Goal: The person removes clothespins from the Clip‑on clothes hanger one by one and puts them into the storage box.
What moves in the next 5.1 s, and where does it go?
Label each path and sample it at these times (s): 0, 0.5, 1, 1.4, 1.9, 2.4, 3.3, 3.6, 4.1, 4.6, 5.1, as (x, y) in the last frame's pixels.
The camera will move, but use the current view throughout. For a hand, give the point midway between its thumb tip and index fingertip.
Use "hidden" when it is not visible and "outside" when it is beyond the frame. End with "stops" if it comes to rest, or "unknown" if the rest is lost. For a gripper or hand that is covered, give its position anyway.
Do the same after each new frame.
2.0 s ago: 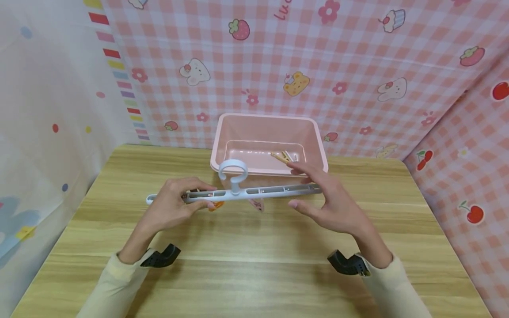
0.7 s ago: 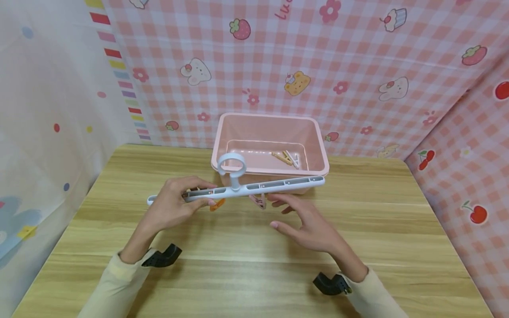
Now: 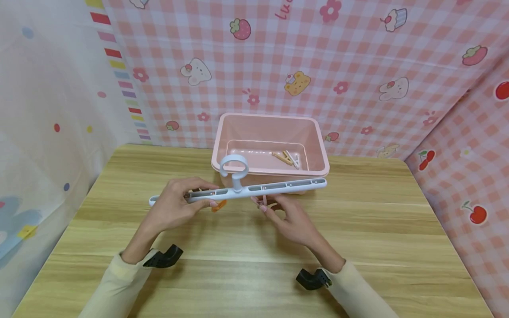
light pink clothespin: (261, 202) (262, 203) (270, 200) (272, 200) (276, 199) (274, 198) (282, 208) (283, 210) (285, 210) (290, 204) (297, 190)
right hand: (258, 201) (260, 200) (267, 196) (270, 196) (272, 196) (274, 194) (278, 203) (280, 206) (280, 208) (288, 204) (293, 191)

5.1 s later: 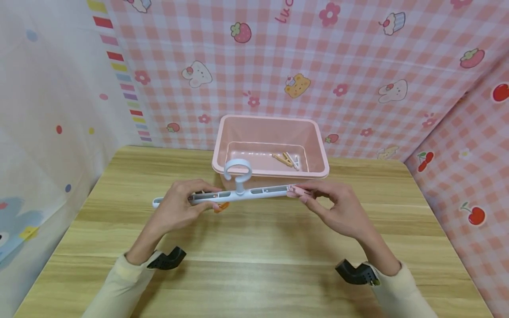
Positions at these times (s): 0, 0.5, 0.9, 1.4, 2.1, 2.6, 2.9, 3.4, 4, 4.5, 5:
white clip-on clothes hanger: (240, 194) (240, 195) (240, 195) (241, 196) (241, 197) (242, 197) (242, 198) (241, 197) (242, 196) (247, 193) (257, 193)
light pink clothespin: (297, 191) (304, 175) (306, 164) (307, 151) (299, 133) (293, 130) (288, 133) hidden hidden hidden hidden
left hand: (221, 200) (221, 200) (222, 200) (222, 201) (222, 201) (223, 201) (223, 202) (222, 201) (223, 201) (227, 196) (237, 195)
right hand: (294, 192) (299, 177) (302, 166) (303, 154) (295, 138) (288, 134) (285, 136) (285, 136) (288, 145) (292, 155) (291, 175)

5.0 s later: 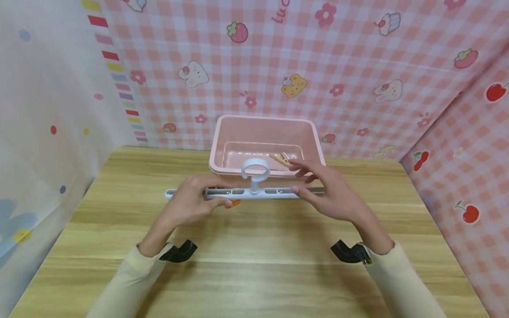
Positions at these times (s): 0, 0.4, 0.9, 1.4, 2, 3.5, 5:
white clip-on clothes hanger: (254, 193) (262, 196) (271, 201) (281, 199) (298, 196) (312, 201) (311, 203)
orange clothespin: hidden hidden hidden (236, 204) (250, 198) (261, 204) (260, 204)
left hand: (234, 196) (240, 198) (248, 200) (240, 193) (228, 182) (235, 198) (228, 193)
right hand: (288, 175) (281, 192) (278, 201) (286, 201) (302, 197) (317, 203) (316, 206)

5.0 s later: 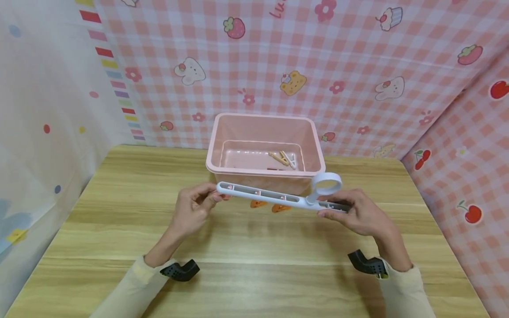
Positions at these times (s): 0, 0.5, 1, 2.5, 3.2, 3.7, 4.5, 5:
white clip-on clothes hanger: (310, 203) (310, 203) (310, 202) (310, 199) (315, 199) (318, 199) stops
salmon pink clothespin: (223, 196) (223, 196) (223, 196) (222, 189) (214, 188) (214, 186) (214, 166) (220, 149)
orange clothespin: (258, 204) (258, 203) (256, 203) (258, 199) (264, 202) (268, 200) stops
left hand: (226, 193) (224, 192) (224, 192) (221, 188) (221, 190) (219, 188) (217, 166) (222, 152)
right hand: (315, 206) (314, 206) (313, 207) (314, 206) (319, 204) (322, 202) stops

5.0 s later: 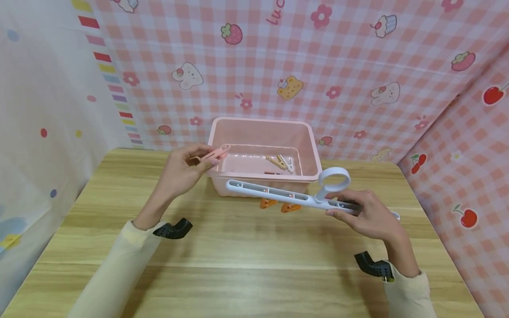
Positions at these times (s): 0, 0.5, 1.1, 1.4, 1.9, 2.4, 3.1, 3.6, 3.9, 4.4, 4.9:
white clip-on clothes hanger: (318, 201) (320, 201) (320, 201) (319, 201) (318, 201) (317, 199) (317, 197) (316, 198) (313, 199) (309, 201) (308, 202)
salmon pink clothespin: (216, 154) (224, 140) (242, 166) stops
orange clothespin: (268, 203) (270, 202) (270, 203) (270, 203) (269, 202) (268, 197) (267, 195) (266, 195) (263, 197) (260, 201) (257, 203)
left hand: (219, 156) (227, 143) (238, 132) (237, 131) (231, 137) (228, 151) (226, 166) (229, 179) (236, 186) (249, 194) (259, 201)
right hand: (322, 205) (324, 204) (323, 205) (323, 205) (321, 205) (321, 202) (321, 202) (319, 203) (317, 204) (313, 205) (312, 206)

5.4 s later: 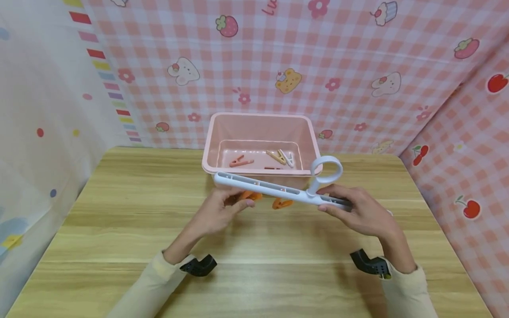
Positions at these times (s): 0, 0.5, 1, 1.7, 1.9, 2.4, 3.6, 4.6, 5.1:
orange clothespin: (251, 196) (244, 195) (246, 197) (237, 188) (233, 188) (232, 187) (223, 162) (231, 137) (239, 129)
left hand: (255, 194) (250, 192) (247, 191) (238, 184) (238, 185) (240, 186) (230, 162) (236, 141) (245, 131)

